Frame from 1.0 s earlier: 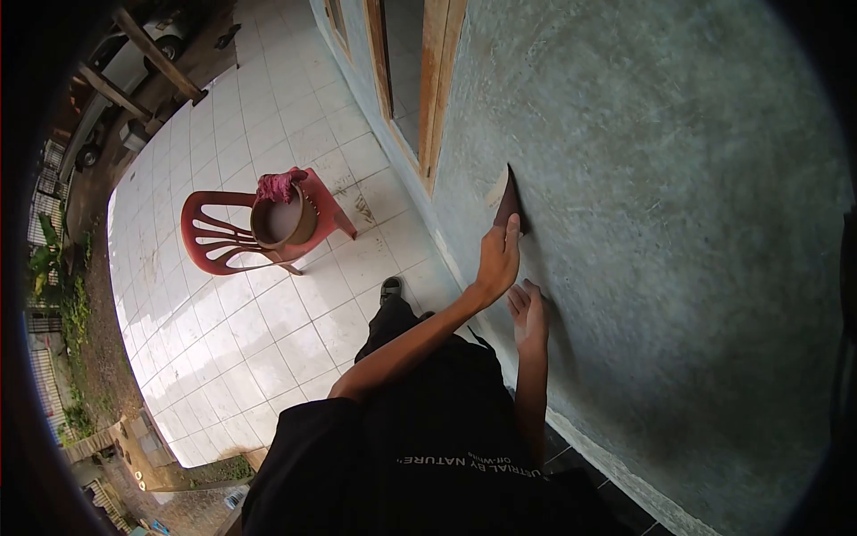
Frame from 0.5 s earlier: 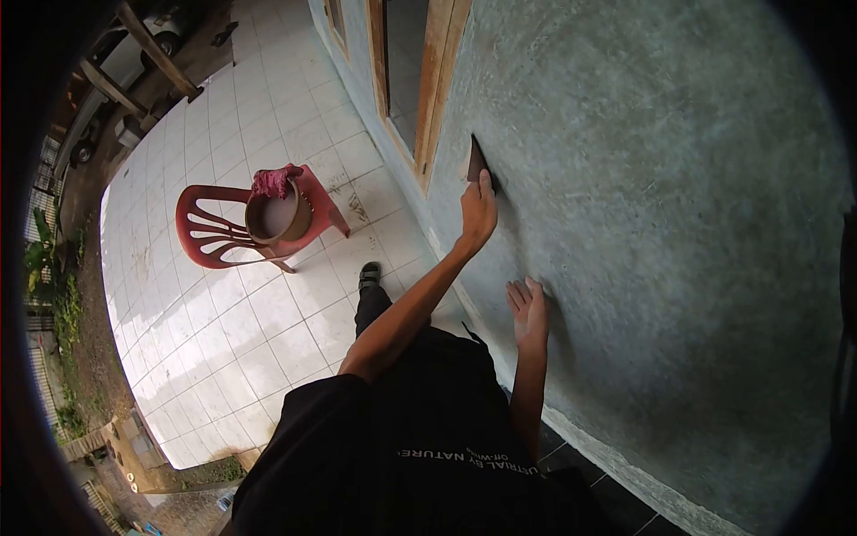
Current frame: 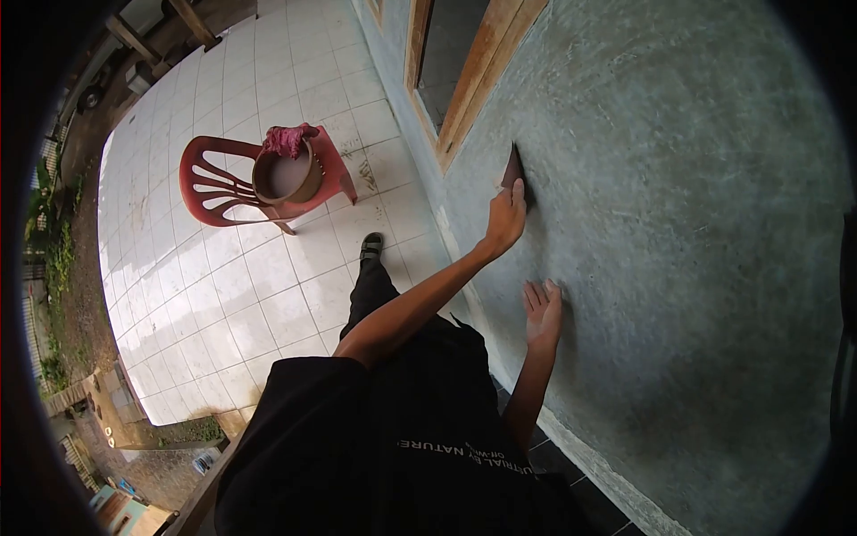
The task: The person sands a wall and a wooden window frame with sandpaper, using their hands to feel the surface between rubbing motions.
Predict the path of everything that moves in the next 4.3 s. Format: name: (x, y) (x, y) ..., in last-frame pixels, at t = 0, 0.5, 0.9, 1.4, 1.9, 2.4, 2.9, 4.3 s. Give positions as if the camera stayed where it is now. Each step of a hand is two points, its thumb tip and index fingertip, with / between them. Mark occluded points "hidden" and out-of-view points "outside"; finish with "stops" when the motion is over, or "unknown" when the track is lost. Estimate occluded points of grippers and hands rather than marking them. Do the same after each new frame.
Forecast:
folded brown sandpaper: (513, 170) (500, 171) (481, 160) (471, 150) (462, 152) (455, 155) (452, 171) (447, 178)
left hand: (514, 181)/(517, 213) (504, 176)/(506, 198) (492, 161)/(497, 183) (476, 149)/(485, 172) (467, 149)/(475, 169) (459, 150)/(466, 171) (456, 169)/(464, 187) (450, 176)/(458, 192)
right hand: (549, 283)/(543, 281) (541, 257)/(537, 262) (533, 227)/(530, 238) (534, 215)/(525, 235) (531, 221)/(528, 230) (524, 220)/(521, 230) (502, 229)/(501, 245) (471, 219)/(478, 233)

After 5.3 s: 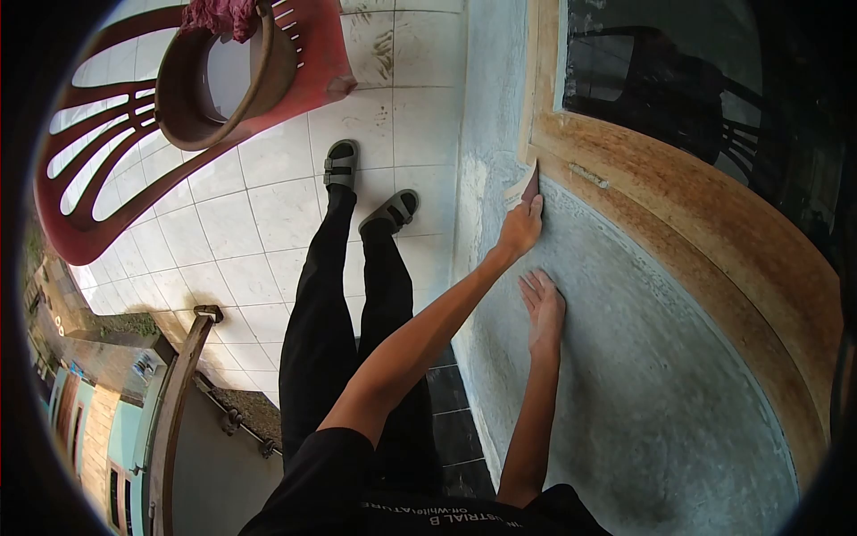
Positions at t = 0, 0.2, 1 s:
folded brown sandpaper: (526, 186) (538, 196) (530, 205)
left hand: (540, 193)/(531, 215) (547, 209)/(539, 229) (532, 218)/(529, 241)
right hand: (541, 276)/(535, 271) (552, 257)/(530, 254) (538, 234)/(520, 229)

